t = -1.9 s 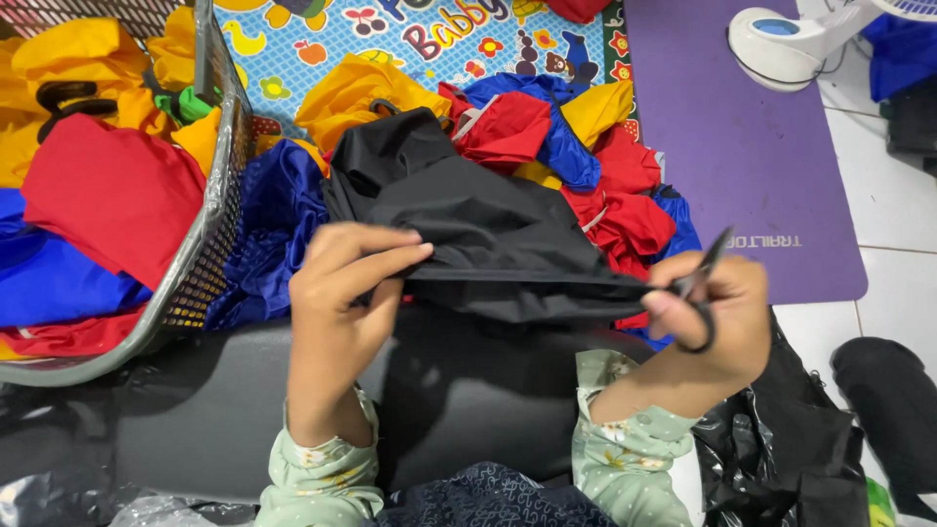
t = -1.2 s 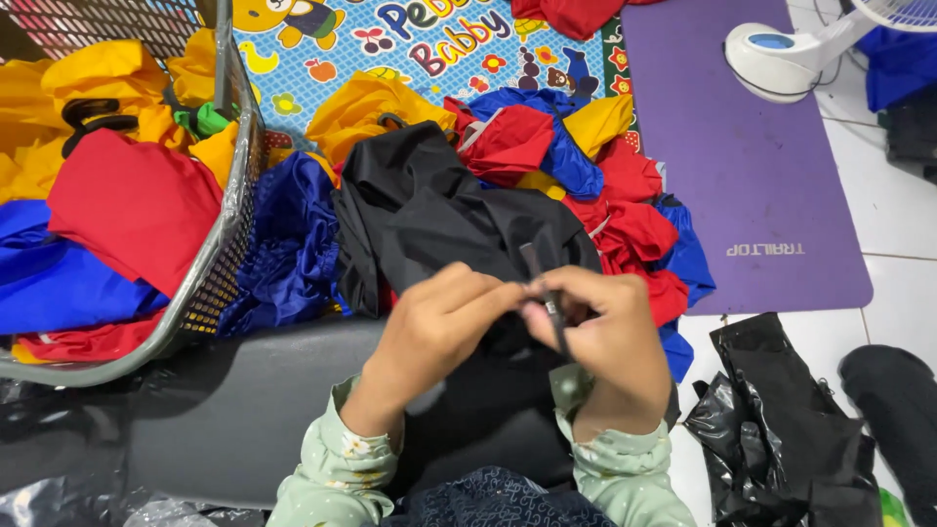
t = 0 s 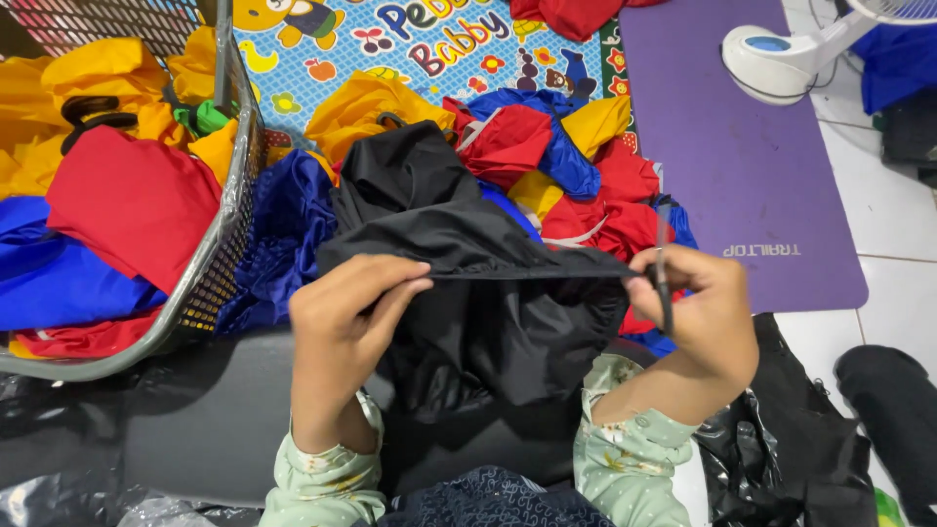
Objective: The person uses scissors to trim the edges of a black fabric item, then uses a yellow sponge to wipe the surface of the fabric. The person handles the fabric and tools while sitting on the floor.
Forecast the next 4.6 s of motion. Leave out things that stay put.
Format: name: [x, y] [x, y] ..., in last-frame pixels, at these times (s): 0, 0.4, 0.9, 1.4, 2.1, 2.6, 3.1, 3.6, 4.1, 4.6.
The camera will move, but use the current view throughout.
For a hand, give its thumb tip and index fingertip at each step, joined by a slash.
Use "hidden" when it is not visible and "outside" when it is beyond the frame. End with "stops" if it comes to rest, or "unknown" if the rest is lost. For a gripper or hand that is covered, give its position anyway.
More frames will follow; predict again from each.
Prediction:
black elastic-edged fabric cover: [490, 307] [498, 308] [487, 283] [511, 279] [511, 277] [507, 274] [498, 265] stops
black-handled scissors: [662, 271] [622, 276] [560, 317] [632, 294] [635, 257] [598, 253] [560, 321] [547, 317] [544, 310] [547, 319]
left hand: [426, 279]/[430, 271] [421, 265]/[434, 266] [499, 313]/[504, 310] [454, 271]/[482, 265] [507, 311]/[515, 309] [493, 300]/[504, 290] [495, 300]/[492, 293] [494, 304]/[486, 295] [494, 307]/[490, 301] [497, 310]/[500, 302]
right hand: [635, 288]/[636, 276] [606, 289]/[608, 283] [527, 331]/[528, 282] [581, 296]/[598, 288] [584, 255]/[600, 247] [544, 260]/[582, 233] [527, 361]/[574, 318] [513, 346]/[563, 311] [514, 332]/[564, 304] [514, 349]/[565, 327]

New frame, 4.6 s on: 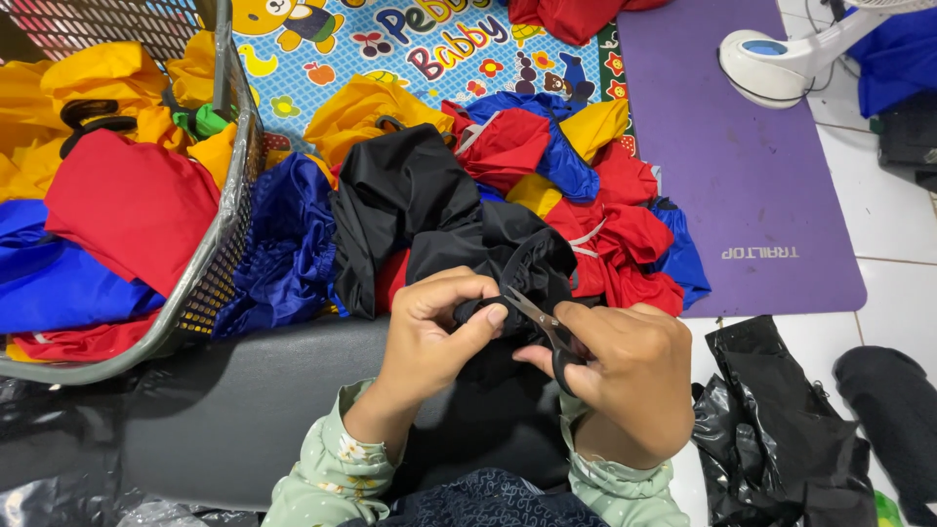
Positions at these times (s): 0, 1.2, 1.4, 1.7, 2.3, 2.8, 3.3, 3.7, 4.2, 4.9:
black-handled scissors: [549, 326] [537, 331] [539, 326] [577, 330] [554, 336] [543, 339] [537, 333] [535, 330] [529, 336] [535, 325]
left hand: [499, 317]/[502, 309] [497, 316]/[499, 298] [494, 310]/[494, 296] [489, 304]/[487, 296] [489, 303]/[483, 295] [480, 295]/[470, 290] [480, 295]/[477, 296] [487, 306]/[478, 301] [475, 291]/[477, 287] [488, 302]/[485, 295]
right hand: [516, 356]/[567, 335] [524, 348]/[557, 339] [523, 343]/[555, 332] [525, 397]/[575, 325] [521, 363]/[567, 340] [520, 360]/[561, 340] [513, 357]/[556, 336] [511, 356]/[555, 335] [508, 357]/[548, 335] [510, 348]/[556, 333]

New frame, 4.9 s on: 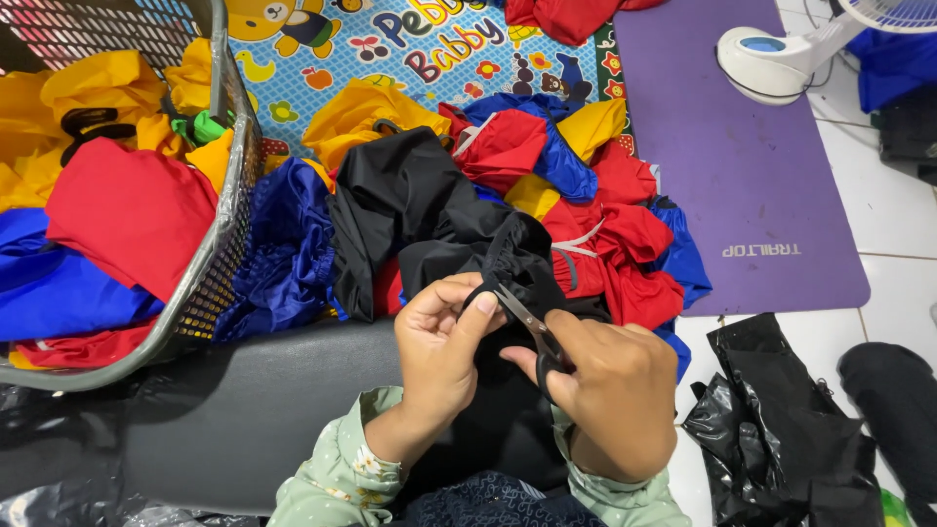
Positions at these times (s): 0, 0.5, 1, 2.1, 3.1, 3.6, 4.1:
black elastic-edged fabric cover: [490, 266] [494, 267] [502, 271] [627, 394] [590, 493] [530, 403] [547, 436]
black-handled scissors: [534, 328] [530, 323] [616, 319] [857, 474] [935, 422] [781, 347] [828, 345]
left hand: [488, 306]/[485, 299] [479, 302]/[478, 296] [494, 305]/[489, 292] [553, 439]/[575, 398] [219, 505]/[259, 488] [209, 426]/[191, 409] [210, 448]/[241, 400]
right hand: [511, 352]/[556, 336] [514, 343]/[546, 324] [548, 304]/[610, 278] [738, 454]/[835, 420] [892, 402]/outside [745, 360]/[771, 315] [780, 360]/[814, 323]

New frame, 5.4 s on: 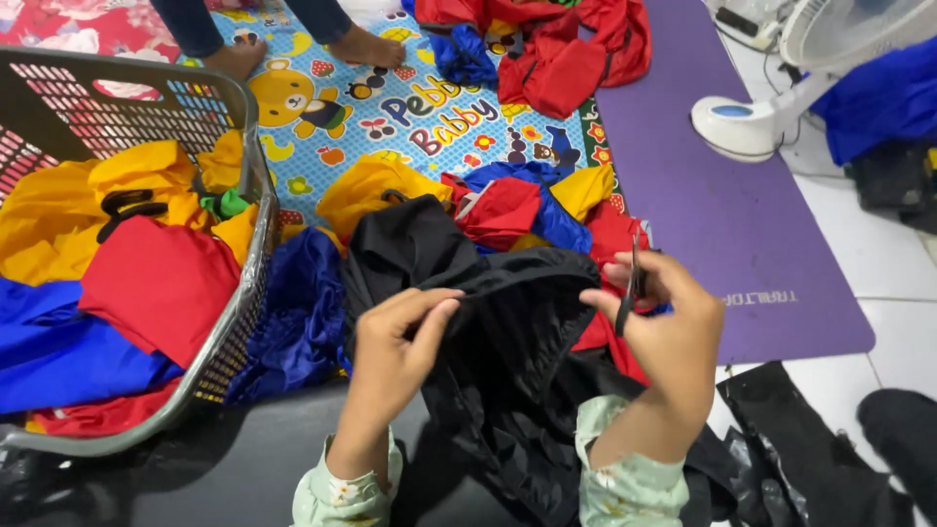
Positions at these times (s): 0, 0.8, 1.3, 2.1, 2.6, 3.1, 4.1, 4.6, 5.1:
black elastic-edged fabric cover: [520, 373] [523, 373] [543, 356] [528, 358] [520, 393] [515, 415] [503, 392] [502, 358] [507, 368]
black-handled scissors: [631, 285] [624, 266] [726, 280] [695, 265] [720, 301] [589, 328] [663, 288] [705, 275] [640, 295]
left hand: [450, 305]/[463, 300] [445, 341]/[456, 307] [416, 336]/[431, 314] [370, 292]/[374, 275] [343, 360]/[332, 347] [490, 337]/[494, 349] [405, 326]/[425, 300] [429, 321]/[421, 310] [493, 329]/[498, 321]
right hand: [588, 295]/[620, 260] [567, 292]/[587, 257] [656, 307]/[686, 269] [631, 283]/[656, 251] [656, 335]/[674, 307] [544, 365]/[553, 287] [609, 316]/[622, 284] [653, 299]/[668, 261] [598, 298]/[621, 256]

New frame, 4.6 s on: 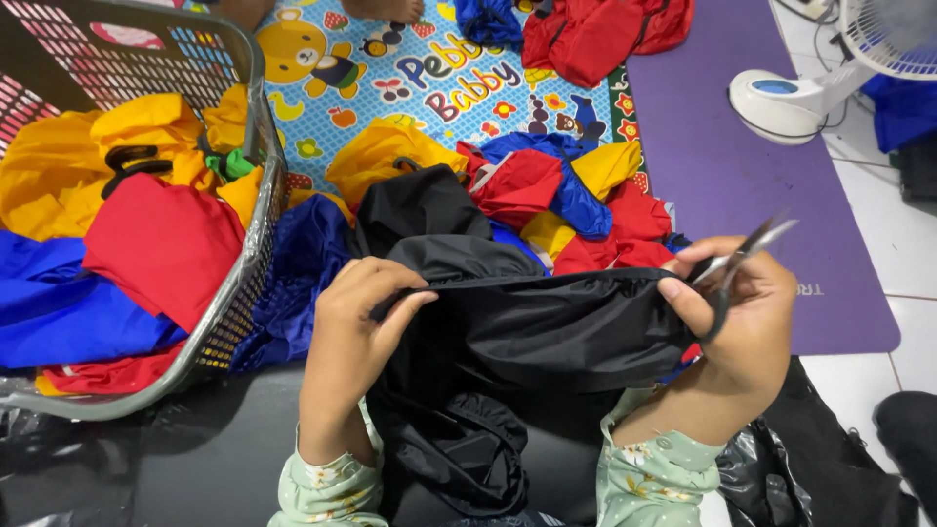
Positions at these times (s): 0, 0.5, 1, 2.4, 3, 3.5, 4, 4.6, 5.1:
black elastic-edged fabric cover: [505, 344] [509, 354] [498, 348] [484, 356] [490, 355] stops
black-handled scissors: [729, 271] [657, 287] [606, 324] [565, 311] [582, 335] [551, 347] [546, 340] [548, 337] [552, 345]
left hand: [431, 300]/[423, 289] [498, 313]/[503, 304] [490, 304]/[486, 289] [502, 322]/[487, 278] [487, 328]/[454, 277] [480, 325]/[457, 276] [478, 323]/[467, 278] [488, 324]/[461, 276] [492, 331]/[467, 278]
right hand: [669, 293]/[690, 253] [611, 288]/[641, 244] [552, 314]/[584, 267] [522, 320]/[535, 290] [539, 333]/[573, 295] [537, 373]/[561, 343] [529, 364]/[556, 334] [538, 357]/[560, 330] [544, 367]/[566, 336]

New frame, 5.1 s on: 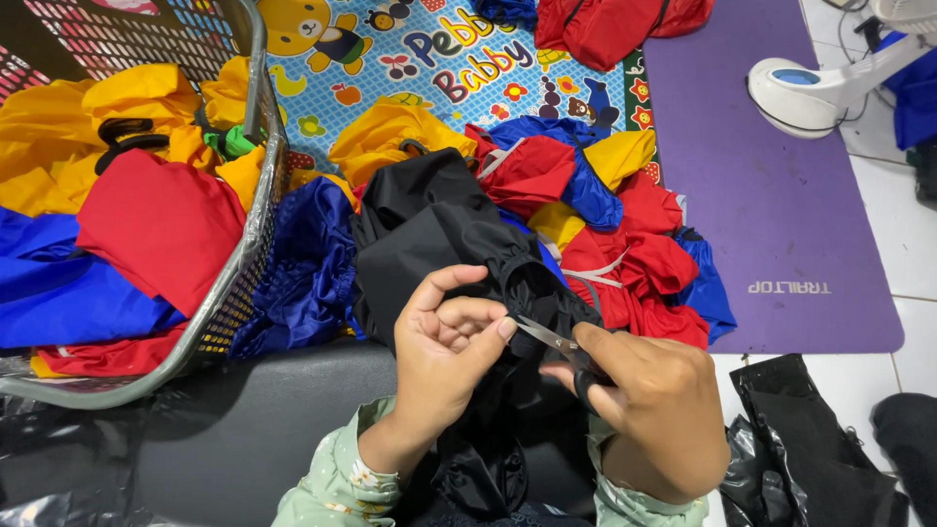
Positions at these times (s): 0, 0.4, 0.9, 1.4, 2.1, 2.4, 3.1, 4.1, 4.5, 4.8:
black elastic-edged fabric cover: [505, 351] [499, 322] [499, 320] [497, 315] [504, 316] [488, 315] [540, 269] [519, 260] [535, 261] [536, 263]
black-handled scissors: [568, 348] [560, 361] [559, 352] [553, 350] [585, 347] [580, 343] [649, 324] [691, 319] [743, 286] [742, 282]
left hand: [505, 331]/[480, 274] [496, 352]/[467, 295] [499, 351]/[469, 297] [505, 350]/[476, 298] [507, 356]/[493, 317] [536, 382]/[553, 369] [454, 311]/[473, 283] [419, 306]/[425, 282] [401, 260]/[413, 239] [399, 250]/[403, 237]
right hand: [558, 371]/[583, 340] [556, 372]/[576, 345] [544, 368]/[581, 345] [535, 378]/[572, 345] [573, 367]/[572, 341] [558, 359]/[560, 320] [601, 344]/[641, 274] [666, 321]/[685, 277] [716, 302]/[736, 267] [711, 292]/[723, 264]

